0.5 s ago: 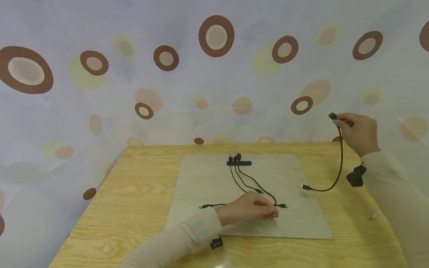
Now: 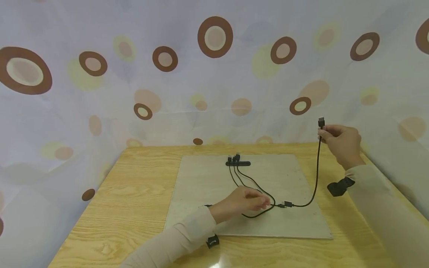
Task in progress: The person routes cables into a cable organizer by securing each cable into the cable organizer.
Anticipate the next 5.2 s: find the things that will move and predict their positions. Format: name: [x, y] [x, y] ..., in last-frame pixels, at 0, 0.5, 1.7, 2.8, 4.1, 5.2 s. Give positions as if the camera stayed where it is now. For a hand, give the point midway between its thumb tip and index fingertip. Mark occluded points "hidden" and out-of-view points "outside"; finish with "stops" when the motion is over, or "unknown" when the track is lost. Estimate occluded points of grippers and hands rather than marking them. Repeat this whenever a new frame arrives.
black USB cable: [317, 175] [299, 188] [276, 191] [240, 188] [230, 190] [230, 188]
left hand: [271, 199] [278, 212] [247, 200] [213, 183] [203, 183] [203, 184]
right hand: [319, 130] [303, 139] [284, 151] [258, 155] [248, 161] [248, 161]

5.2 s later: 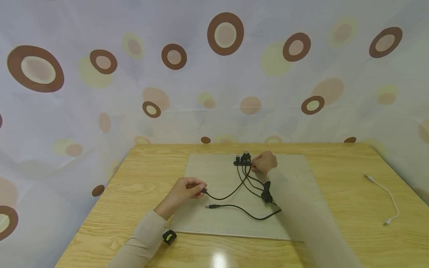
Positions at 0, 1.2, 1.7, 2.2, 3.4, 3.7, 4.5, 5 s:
left hand: [211, 183] [212, 185] [214, 185] [215, 186] [209, 182] [208, 181] [225, 184] [250, 191]
right hand: [256, 161] [256, 162] [260, 161] [260, 160] [258, 161] [258, 157] [260, 155] [309, 149]

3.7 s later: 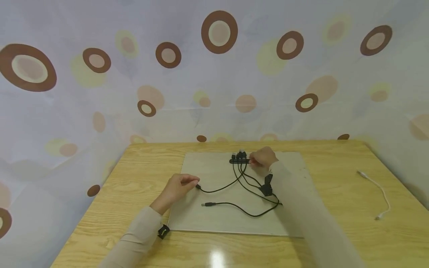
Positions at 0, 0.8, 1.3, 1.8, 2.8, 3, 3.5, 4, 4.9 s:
white USB cable: [384, 194] [384, 194] [384, 194] [384, 194] hidden hidden hidden [377, 192] [344, 184]
left hand: [204, 179] [221, 182] [245, 188] [261, 199] [265, 199] [265, 199] [265, 200] stops
right hand: [253, 155] [255, 153] [303, 146] unknown

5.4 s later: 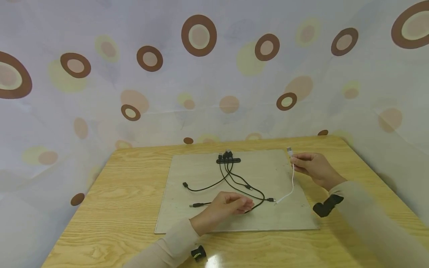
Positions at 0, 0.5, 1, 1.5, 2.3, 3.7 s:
white USB cable: [293, 182] [273, 191] [265, 193] [259, 193] [235, 176] [230, 173]
left hand: [253, 197] [259, 204] [262, 216] [252, 212] [225, 185] [224, 176]
right hand: [292, 158] [272, 165] [266, 168] [261, 169] [248, 158] [241, 157]

